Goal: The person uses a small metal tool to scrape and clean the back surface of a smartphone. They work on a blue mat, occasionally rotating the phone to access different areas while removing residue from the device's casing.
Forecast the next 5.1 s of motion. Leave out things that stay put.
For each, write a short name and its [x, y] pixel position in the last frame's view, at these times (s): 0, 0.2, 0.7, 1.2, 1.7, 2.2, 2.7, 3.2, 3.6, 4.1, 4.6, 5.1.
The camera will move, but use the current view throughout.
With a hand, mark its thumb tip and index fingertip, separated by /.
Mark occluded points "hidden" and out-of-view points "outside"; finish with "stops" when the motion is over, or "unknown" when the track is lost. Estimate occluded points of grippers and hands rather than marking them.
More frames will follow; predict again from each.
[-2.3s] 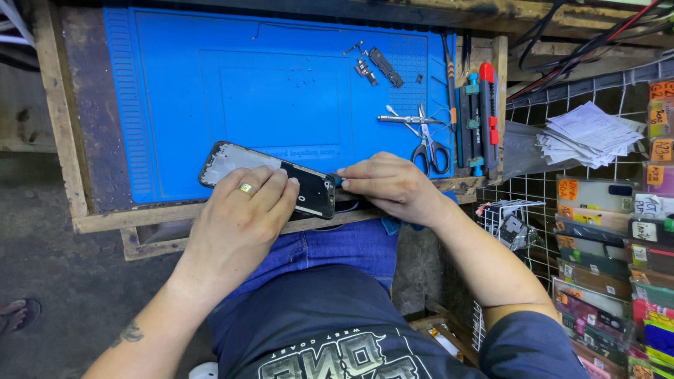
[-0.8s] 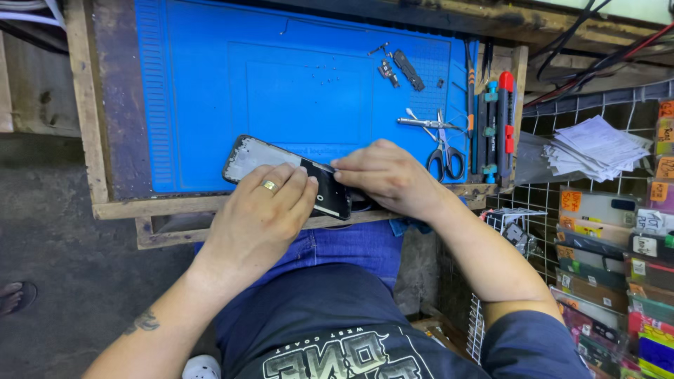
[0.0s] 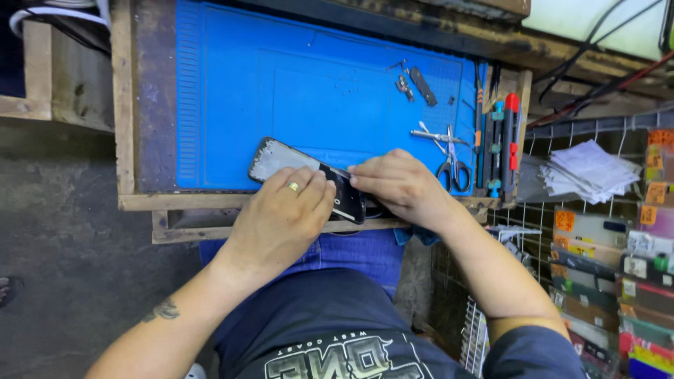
small metal scraping tool: [349, 173] [329, 165] [340, 167] [323, 158] [316, 151] [317, 157] [296, 145] [297, 147] [298, 148] [283, 135] [393, 156] [384, 237]
left hand: [318, 209]/[328, 179] [318, 208]/[329, 177] [318, 207]/[327, 177] [321, 205]/[325, 181] [319, 203]/[324, 177] [318, 204]/[318, 181] [320, 204]/[322, 179] [320, 206]/[320, 182] [320, 206]/[319, 187] [320, 207]/[320, 188] [316, 216]/[321, 182] [349, 247]/[341, 244]
right hand: [367, 187]/[349, 177] [359, 183]/[341, 173] [361, 181]/[339, 169] [351, 179]/[330, 166] [343, 174]/[322, 160] [337, 172]/[316, 159] [330, 167]/[307, 153] [320, 167]/[299, 153] [321, 163]/[297, 148] [304, 155]/[289, 140] [379, 160]/[375, 146] [370, 250]/[365, 237]

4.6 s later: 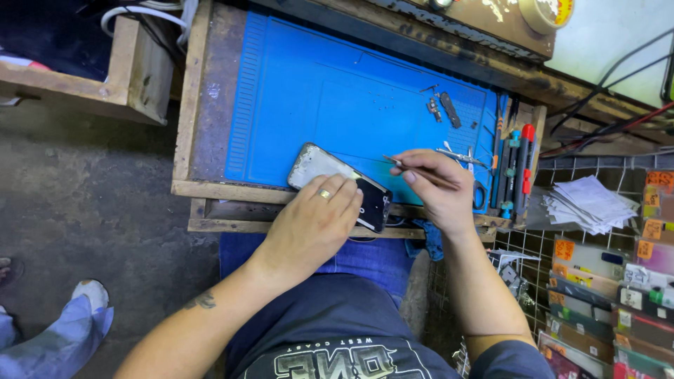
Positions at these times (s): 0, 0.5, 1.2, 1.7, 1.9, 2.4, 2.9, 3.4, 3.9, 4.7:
smartphone frame, silver and black: [339, 188] [347, 184] [351, 193] [349, 190] [357, 191] [348, 187] [341, 187] stops
small metal scraping tool: [419, 172] [406, 246] [408, 174] [391, 155] [419, 158] [446, 206] [360, 168] [361, 165] [363, 167] [352, 165]
left hand: [347, 219]/[355, 189] [376, 251]/[370, 247] [354, 181]/[353, 167] [357, 162]/[350, 162] [344, 151]/[342, 146] [285, 213]/[284, 186] [318, 212]/[332, 186] stops
right hand: [405, 175]/[404, 161] [392, 258]/[389, 245] [393, 189]/[395, 175] [381, 168]/[380, 161] [406, 174]/[409, 168] [434, 211]/[428, 194] [349, 170]/[344, 160] [349, 162]/[345, 156] [345, 163]/[342, 158] [339, 161]/[335, 155]

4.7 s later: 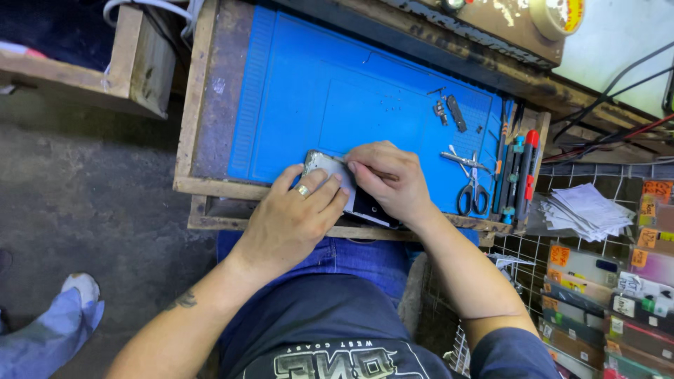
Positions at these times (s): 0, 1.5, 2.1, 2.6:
small metal scraping tool: [363, 167] [360, 149] [356, 166] [356, 172]
right hand: [349, 163]/[345, 157] [345, 153]/[340, 143] [341, 166]/[335, 156] [340, 169]/[335, 158]

